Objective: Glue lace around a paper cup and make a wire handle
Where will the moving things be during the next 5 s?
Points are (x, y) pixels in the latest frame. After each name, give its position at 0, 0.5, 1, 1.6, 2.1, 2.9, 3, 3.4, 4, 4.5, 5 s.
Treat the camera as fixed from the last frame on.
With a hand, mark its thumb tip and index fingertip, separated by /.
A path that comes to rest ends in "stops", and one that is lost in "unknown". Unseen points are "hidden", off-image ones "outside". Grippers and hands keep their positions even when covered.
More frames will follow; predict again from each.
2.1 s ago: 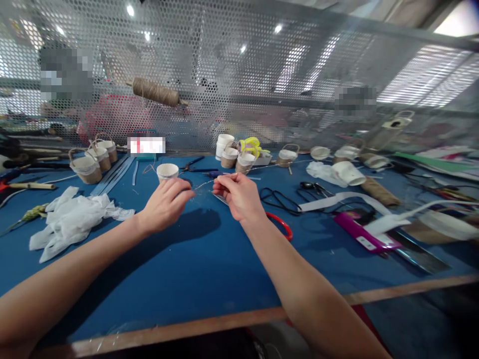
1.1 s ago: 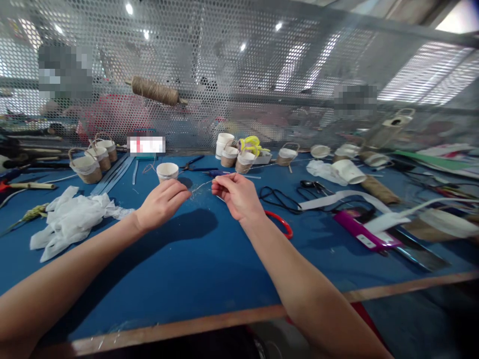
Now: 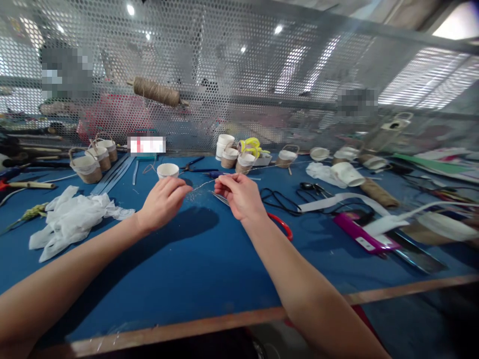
left hand: (184, 197)/(191, 191) (186, 191)/(184, 194) (194, 201)/(191, 200) (190, 200)/(193, 195) (190, 197)/(187, 201) (195, 200)/(186, 205) (195, 203)/(187, 207) (193, 212)/(186, 214) (193, 201)/(196, 210) (195, 218)/(191, 227) (196, 222)/(192, 231)
right hand: (217, 176)/(226, 180) (216, 177)/(223, 180) (219, 176)/(225, 179) (220, 174)/(227, 178) (218, 177)/(225, 179) (218, 174)/(225, 178) (218, 175)/(224, 178) (213, 178)/(222, 179) (200, 188)/(208, 188) (192, 197)/(200, 202) (189, 208)/(196, 206)

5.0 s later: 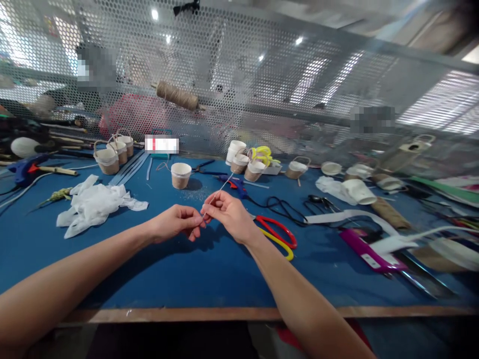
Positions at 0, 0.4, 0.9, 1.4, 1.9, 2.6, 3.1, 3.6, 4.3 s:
right hand: (202, 205)/(208, 204) (202, 203)/(210, 204) (202, 205)/(207, 206) (204, 203)/(208, 206) (204, 206)/(207, 208) (205, 202)/(207, 203) (209, 198)/(210, 202) (212, 195)/(211, 197) (208, 199)/(211, 206)

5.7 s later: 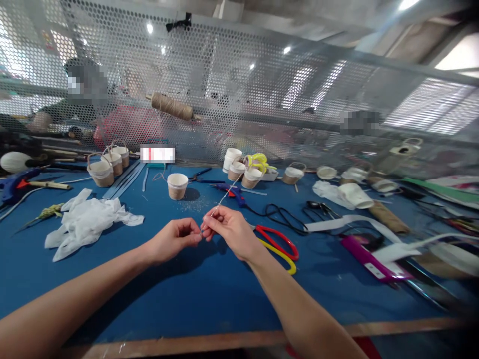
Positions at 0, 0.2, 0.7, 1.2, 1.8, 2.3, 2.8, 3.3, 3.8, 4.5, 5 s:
thin twine-wrapped wire: (223, 197) (222, 196) (225, 198) (227, 197) (221, 205) (217, 214) (221, 219) (221, 219) (223, 211) (222, 209) (215, 198)
left hand: (207, 238)/(198, 240) (206, 241)/(200, 239) (202, 246)/(199, 245) (206, 235)/(204, 245) (208, 233)/(200, 241) (208, 236)/(199, 243) (210, 242)/(198, 250) (207, 242)/(196, 251) (227, 215)/(223, 225) (220, 211)/(220, 223) (189, 211)/(191, 202)
right hand: (202, 217)/(205, 222) (203, 216)/(207, 218) (209, 211)/(212, 213) (212, 211)/(213, 212) (211, 210)/(210, 212) (215, 207)/(216, 206) (242, 188)/(238, 190) (251, 184)/(246, 186) (239, 191)/(232, 193) (237, 190)/(232, 195) (248, 185)/(248, 189)

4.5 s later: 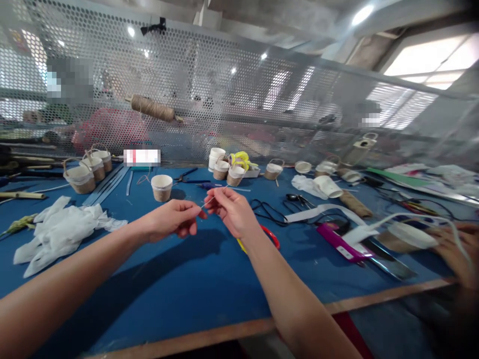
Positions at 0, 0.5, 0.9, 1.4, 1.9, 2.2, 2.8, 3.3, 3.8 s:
thin twine-wrapped wire: (204, 206) (198, 196) (190, 190) (191, 241) (188, 283) (190, 287) (188, 292) (186, 282) (184, 283)
left hand: (202, 208)/(203, 220) (171, 210)/(173, 202) (147, 183)/(151, 188) (166, 196)/(166, 199) (189, 225)/(184, 236) (192, 225)/(181, 235) (188, 223)/(182, 218) (184, 217)/(179, 221) (182, 215)/(178, 218)
right hand: (216, 187)/(213, 192) (229, 181)/(229, 185) (228, 178)/(228, 181) (217, 189)/(215, 194) (186, 218)/(184, 218) (184, 220)/(183, 221) (181, 226)/(182, 228) (176, 227)/(177, 230) (177, 224)/(181, 227)

